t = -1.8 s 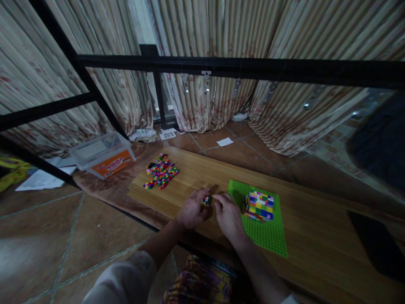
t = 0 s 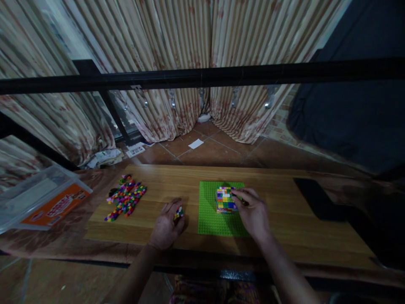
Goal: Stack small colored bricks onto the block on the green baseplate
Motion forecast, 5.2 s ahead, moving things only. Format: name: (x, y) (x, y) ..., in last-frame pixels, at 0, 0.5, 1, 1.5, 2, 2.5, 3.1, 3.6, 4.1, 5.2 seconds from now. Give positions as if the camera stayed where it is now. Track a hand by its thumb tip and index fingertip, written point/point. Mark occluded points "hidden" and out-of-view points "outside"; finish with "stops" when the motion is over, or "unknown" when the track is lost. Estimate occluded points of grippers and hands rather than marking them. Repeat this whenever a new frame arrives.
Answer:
small pale brick: hidden hidden hidden hidden hidden hidden (186, 209) (238, 200) (233, 194) hidden
left hand: (182, 216)/(185, 203) (182, 216)/(185, 203) (183, 216)/(185, 204) (182, 217)/(185, 204) (181, 219)/(184, 203) (178, 222)/(180, 198) (183, 221)/(184, 203) (184, 216)/(187, 212) stops
right hand: (234, 196)/(230, 193) (233, 194)/(234, 189) (232, 192)/(233, 188) (245, 191)/(243, 188) (194, 222)/(187, 217) (185, 209)/(178, 211) (188, 207)/(185, 211) (241, 202)/(238, 202) (235, 195)/(233, 198) (237, 194)/(240, 193)

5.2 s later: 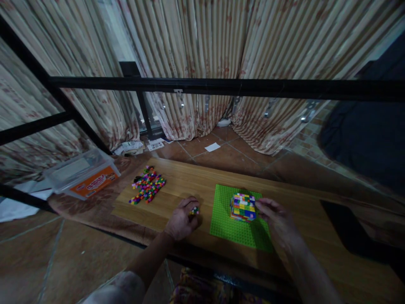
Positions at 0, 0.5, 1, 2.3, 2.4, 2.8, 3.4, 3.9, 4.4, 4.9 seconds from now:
right hand: (257, 202)/(259, 202) (204, 218)/(202, 217) (201, 213)/(198, 215) (257, 206)/(254, 203) (258, 206)/(255, 203) (257, 204)/(256, 203) (257, 202)/(254, 202) (255, 201)/(253, 201) (254, 201)/(252, 202) (252, 200)/(252, 200)

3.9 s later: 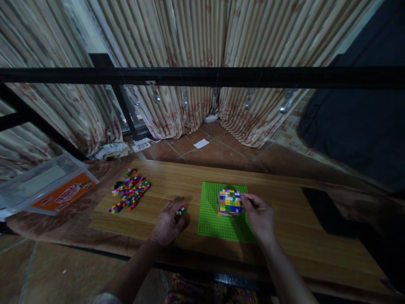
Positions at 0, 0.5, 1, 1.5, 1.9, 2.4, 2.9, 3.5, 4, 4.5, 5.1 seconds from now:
small green brick: hidden hidden hidden hidden hidden (193, 216) (215, 218) (243, 203) (240, 200) (239, 201) (237, 202)
right hand: (241, 196)/(239, 196) (240, 197)/(239, 197) (238, 196)/(239, 195) (227, 209)/(226, 209) (188, 216)/(183, 215) (192, 217)/(193, 216) (219, 221)/(215, 213) (244, 206)/(245, 203) (241, 202)/(240, 201) stops

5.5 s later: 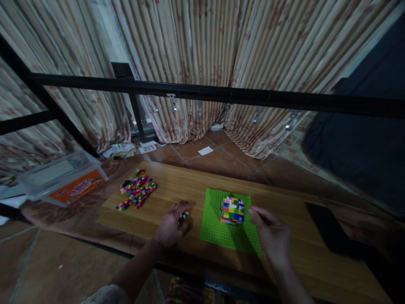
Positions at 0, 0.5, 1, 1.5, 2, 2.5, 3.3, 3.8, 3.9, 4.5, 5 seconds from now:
right hand: (249, 210)/(248, 209) (195, 222)/(190, 220) (191, 215)/(188, 217) (197, 221)/(193, 222) (247, 217)/(244, 216) (241, 210)/(239, 210) (240, 209)/(243, 207) (228, 225)/(228, 220) (208, 233)/(206, 228) (190, 215)/(185, 217) (194, 219)/(186, 219)

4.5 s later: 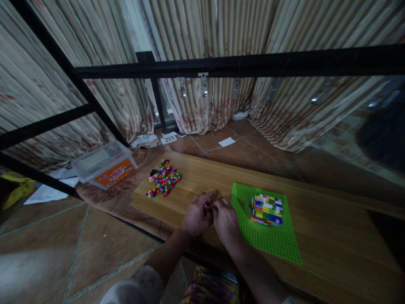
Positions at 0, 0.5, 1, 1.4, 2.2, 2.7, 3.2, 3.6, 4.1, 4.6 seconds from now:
small dark green brick: hidden (214, 207) (254, 220) (277, 223) (283, 210) (273, 207) (273, 207) (276, 206) (278, 206) hidden
left hand: (207, 212)/(214, 195) (211, 211)/(217, 201) stops
right hand: (215, 207)/(209, 209) (221, 212)/(212, 211) (259, 224)/(257, 216) (284, 228)/(280, 219) (287, 215)/(280, 210) (277, 209)/(273, 208) (275, 210)/(274, 206) (278, 211)/(279, 205) (278, 210)/(279, 205) (288, 214)/(289, 204)

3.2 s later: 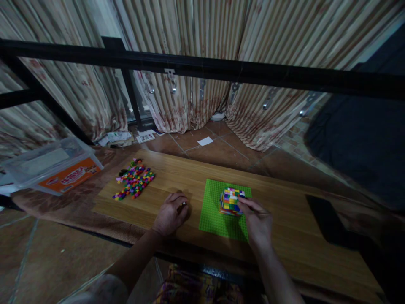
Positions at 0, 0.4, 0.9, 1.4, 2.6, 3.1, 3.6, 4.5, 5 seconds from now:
small yellow brick: (184, 203) (184, 203) (184, 202) hidden hidden (182, 205) (236, 198) hidden hidden
right hand: (239, 202)/(239, 199) (241, 202)/(243, 197) (241, 201)/(243, 197) (248, 204)/(250, 196) (190, 205)/(186, 207) (188, 204)/(184, 209) (238, 202)/(234, 200) (243, 199)/(246, 190) (237, 197)/(239, 189)

